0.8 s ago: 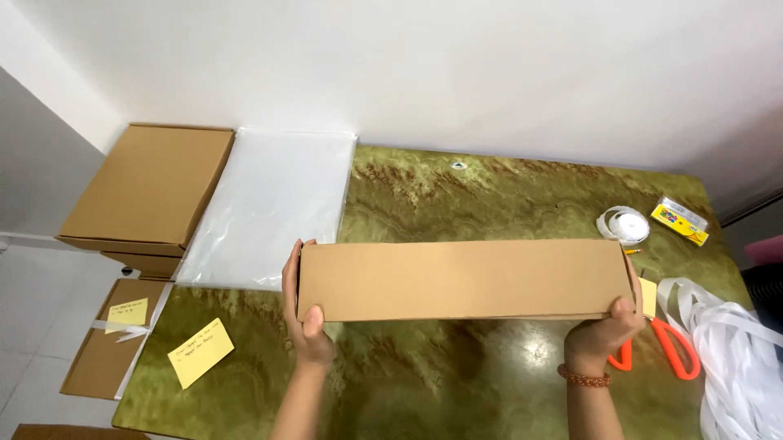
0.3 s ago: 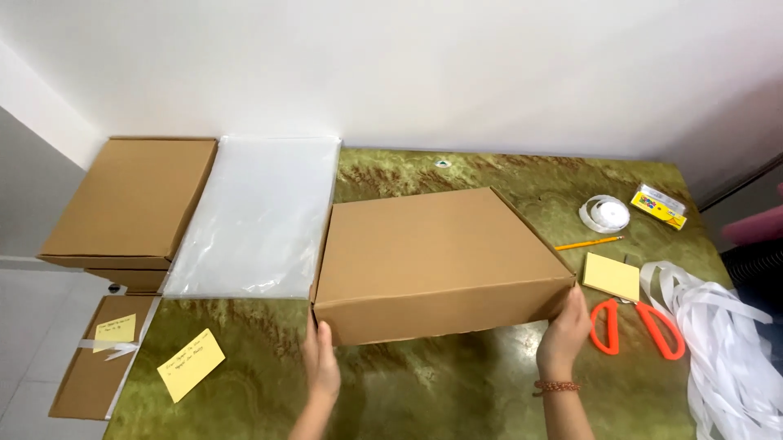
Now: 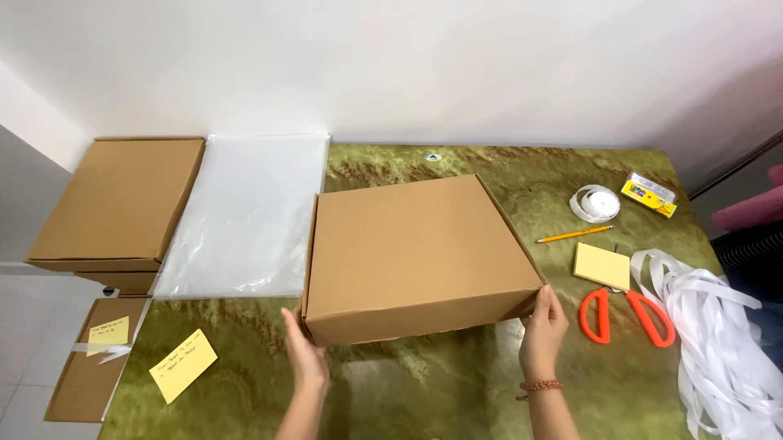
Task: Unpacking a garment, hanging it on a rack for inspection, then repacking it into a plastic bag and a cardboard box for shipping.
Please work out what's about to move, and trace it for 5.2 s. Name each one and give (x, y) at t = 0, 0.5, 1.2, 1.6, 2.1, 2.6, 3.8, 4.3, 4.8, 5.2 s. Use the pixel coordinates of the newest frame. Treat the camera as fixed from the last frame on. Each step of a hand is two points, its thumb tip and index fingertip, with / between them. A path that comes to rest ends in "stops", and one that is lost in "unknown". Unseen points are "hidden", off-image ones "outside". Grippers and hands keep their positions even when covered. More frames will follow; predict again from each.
plain brown cardboard box: (417, 255) (416, 262) (131, 288) outside (6, 218) outside (4, 229) stops
left hand: (282, 314)/(300, 299) (338, 326)/(324, 313) (143, 396)/(128, 377) (40, 419)/(36, 404) outside/(8, 390) outside/(26, 340) outside/(21, 432) (5, 436)/(33, 434) outside outside
right hand: (547, 289)/(530, 285) (553, 290)/(565, 293) (193, 337)/(276, 291) (84, 356)/(162, 305) (116, 221)/(159, 207) (105, 240)/(154, 235) (149, 391)/(163, 397) (156, 403)/(188, 415) (180, 390)/(192, 400) (155, 406)/(172, 408)

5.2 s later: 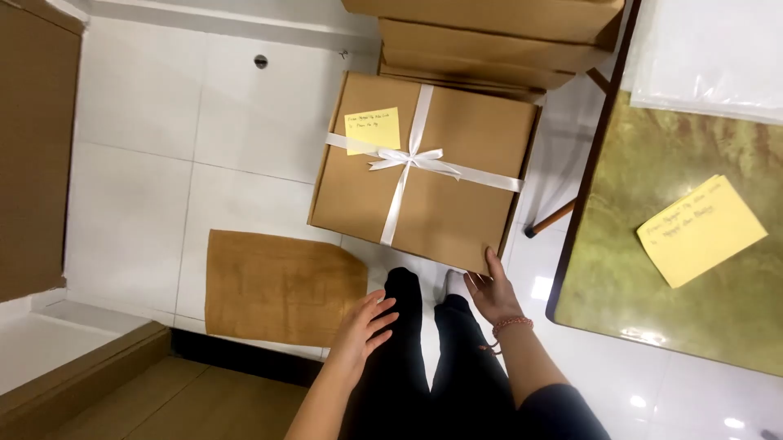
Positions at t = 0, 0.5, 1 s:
cardboard box with white ribbon and yellow note: (420, 169) (400, 185) (319, 218)
left hand: (373, 299)/(384, 292) (346, 312)/(360, 303) (293, 354)/(313, 330)
right hand: (489, 250)/(483, 248) (477, 258)/(471, 253) (461, 283)/(447, 271)

